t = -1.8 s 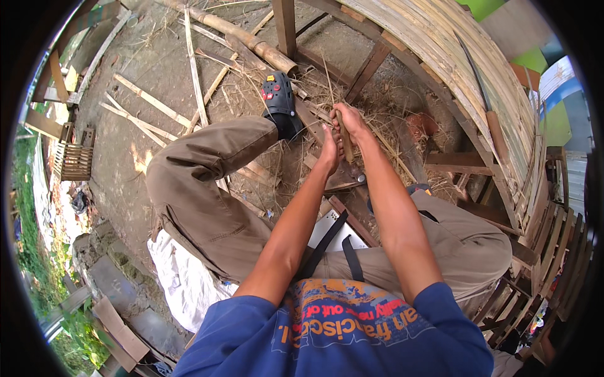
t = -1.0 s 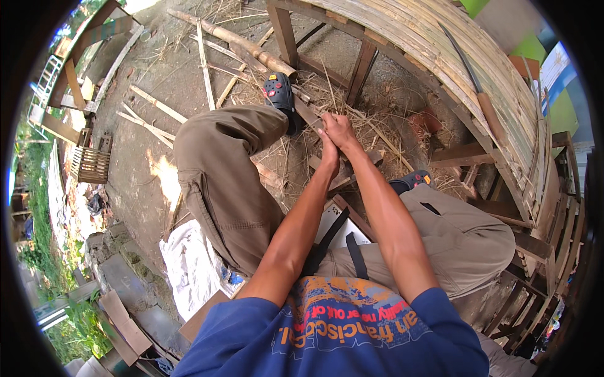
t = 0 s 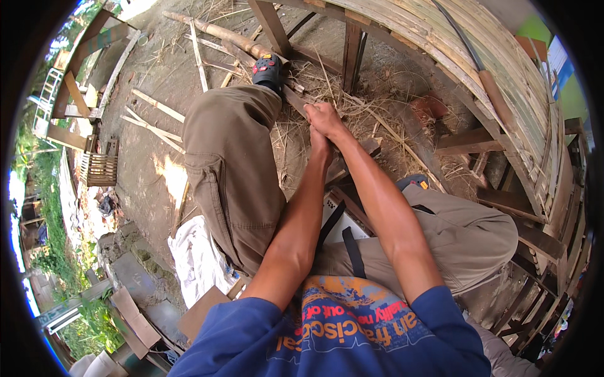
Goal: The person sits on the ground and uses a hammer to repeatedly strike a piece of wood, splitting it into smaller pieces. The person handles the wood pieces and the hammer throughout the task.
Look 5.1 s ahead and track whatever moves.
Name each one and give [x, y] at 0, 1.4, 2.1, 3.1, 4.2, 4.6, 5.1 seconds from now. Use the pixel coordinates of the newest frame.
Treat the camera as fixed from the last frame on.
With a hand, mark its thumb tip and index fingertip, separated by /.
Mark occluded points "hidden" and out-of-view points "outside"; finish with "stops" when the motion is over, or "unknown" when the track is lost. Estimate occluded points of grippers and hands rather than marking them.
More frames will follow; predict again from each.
wooden-handled hammer: hidden hidden [324, 128] [363, 133] [354, 148] [356, 151] [355, 140]
short light-brown wood block: [308, 155] [308, 155] [308, 155] [308, 155] [308, 155] [320, 166] [314, 161]
dark broken wood board: [362, 152] [362, 152] [349, 168] [337, 157] [250, 173] stops
left hand: [315, 116]/[325, 113] [317, 128]/[325, 125] [343, 194]/[332, 171] [338, 178]/[328, 157] [303, 168]/[304, 149] [324, 170]/[325, 156] [325, 156]/[316, 165]
right hand: [304, 107]/[310, 119] [300, 119]/[304, 130] [302, 119]/[311, 127] [333, 104]/[343, 114] [327, 118]/[333, 124] [331, 126]/[337, 128] [339, 107]/[343, 111]

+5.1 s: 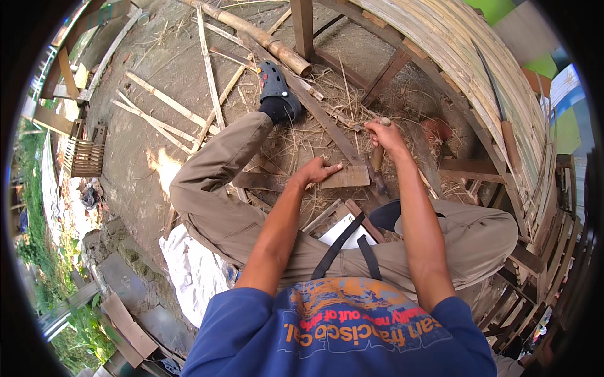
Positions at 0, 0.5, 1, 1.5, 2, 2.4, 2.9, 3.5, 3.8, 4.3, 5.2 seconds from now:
wooden-handled hammer: [377, 158] [373, 158] [368, 165] [362, 159] [356, 157] [357, 154] [356, 148] [356, 151] [354, 145] [374, 138] [355, 147]
short light-brown wood block: [343, 177] [355, 171] [349, 174] [349, 178] [350, 182] [352, 180] [352, 178] [362, 182] [359, 183] [357, 182] [351, 179]
left hand: [342, 168]/[329, 174] [350, 162]/[339, 163] [350, 174]/[337, 173] [351, 173]/[345, 173] [354, 180]/[349, 182] [354, 179]/[351, 178] [355, 175]/[350, 175] [358, 176]/[351, 176] [358, 176]/[350, 184] [352, 175]/[345, 180] [355, 180]/[351, 172]
right hand: [366, 123]/[369, 128] [357, 124]/[361, 131] [348, 135]/[352, 141] [336, 122]/[344, 131] [329, 123]/[338, 131] [331, 116]/[340, 124] [327, 114]/[336, 124] [331, 111]/[343, 135] [329, 100]/[336, 121] [349, 92]/[356, 109] [323, 107]/[331, 123]

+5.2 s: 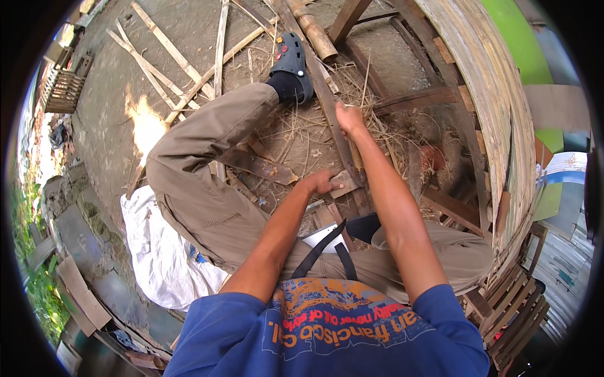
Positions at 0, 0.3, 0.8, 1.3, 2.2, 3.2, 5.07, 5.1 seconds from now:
wooden-handled hammer: [356, 154] [357, 155] [351, 150] [360, 164] [356, 141] [353, 152] [321, 93] [310, 84]
short light-brown wood block: [342, 184] [345, 182] [346, 181] [351, 188] [352, 177] [300, 134] stops
left hand: [343, 184]/[340, 173] [347, 184]/[344, 171] [345, 179]/[342, 170] [350, 180]/[346, 176] [330, 165]/[328, 170] [322, 132]/[332, 139] [297, 148]/[283, 146] [294, 146]/[280, 143]
right hand: [338, 102]/[340, 121] [337, 97]/[345, 118] [322, 99]/[335, 113] [344, 108]/[346, 135] [351, 87]/[349, 107] [351, 102]/[348, 115] [324, 44]/[321, 55] [314, 36]/[313, 45]

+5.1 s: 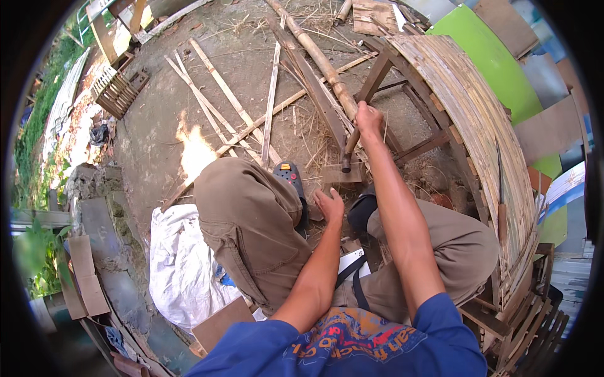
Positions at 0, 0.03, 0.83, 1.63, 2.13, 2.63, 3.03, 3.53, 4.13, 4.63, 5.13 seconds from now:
wooden-handled hammer: [352, 142] [345, 135] [347, 143] [380, 83] [387, 119] [365, 101] [380, 108] [382, 132] [343, 131] [333, 125] [337, 131]
short light-brown wood block: [340, 174] [340, 174] [326, 175] [335, 183] [335, 186] [327, 148] [339, 160] [337, 153] [331, 151] stops
left hand: [330, 189]/[317, 187] [327, 187]/[315, 184] [321, 172]/[303, 163] [333, 175]/[314, 172] [330, 179]/[310, 175] [317, 158]/[311, 162] [325, 165]/[316, 162] [329, 155]/[317, 159] [330, 155]/[317, 156] [332, 155]/[320, 157] [332, 153]/[324, 158]
right hand: [356, 104]/[353, 113] [350, 97]/[347, 105] [336, 114]/[338, 122] [366, 42]/[374, 53] [370, 70]/[376, 87] [342, 58]/[346, 72] [359, 66]/[361, 78] [371, 103]/[374, 114] [328, 100]/[329, 110] [309, 95]/[314, 104] [317, 105]/[318, 110]

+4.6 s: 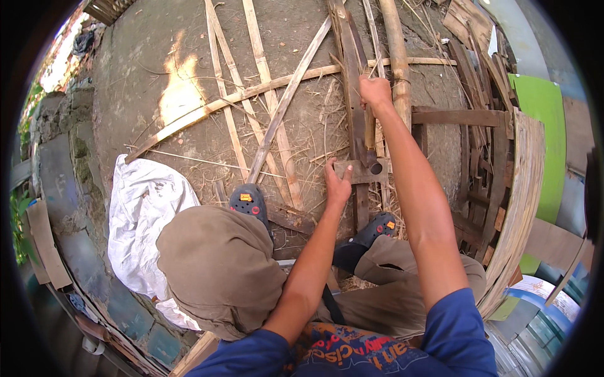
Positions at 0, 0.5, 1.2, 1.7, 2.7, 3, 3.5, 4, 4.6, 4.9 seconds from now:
wooden-handled hammer: [370, 135] [369, 137] [373, 139] [374, 136] [380, 146] [382, 149] [372, 152] [360, 177] [342, 190] [343, 188]
short light-brown wood block: [360, 172] [357, 169] [362, 174] [363, 175] [364, 176] [364, 179] [359, 187] [348, 211] [303, 198] [303, 198]
left hand: [350, 166]/[334, 158] [351, 164]/[338, 161] [351, 163]/[339, 163] [350, 163]/[340, 163] [353, 166]/[342, 158] [358, 178]/[343, 162] [353, 182]/[336, 166] [341, 205]/[330, 197] [304, 160]/[292, 151] [349, 124]/[336, 104]
right hand: [361, 80]/[360, 94] [361, 92]/[359, 100] [359, 81]/[364, 99] [370, 79]/[367, 93] [383, 92]/[384, 104] [392, 94]/[391, 108] [384, 99]/[383, 113] [365, 128]/[366, 139] [332, 161]/[340, 158] [404, 130]/[410, 127]

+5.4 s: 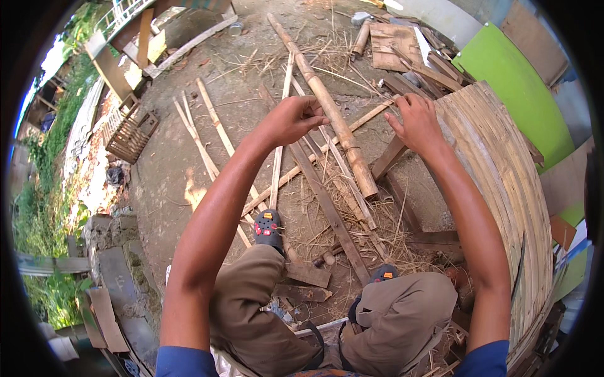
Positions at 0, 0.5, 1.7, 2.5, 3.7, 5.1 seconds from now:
small square wood piece: hidden hidden hidden [413, 80] [434, 66] hidden
left hand: [327, 120]/[315, 121] [355, 96]/[355, 101] [433, 33]/[431, 43] [427, 70]/[421, 76] [422, 48]/[417, 61] outside
right hand: [389, 113]/[400, 101] [422, 96]/[436, 94] [420, 124]/[442, 125] [421, 100]/[417, 105] [425, 63]/[445, 72] unknown

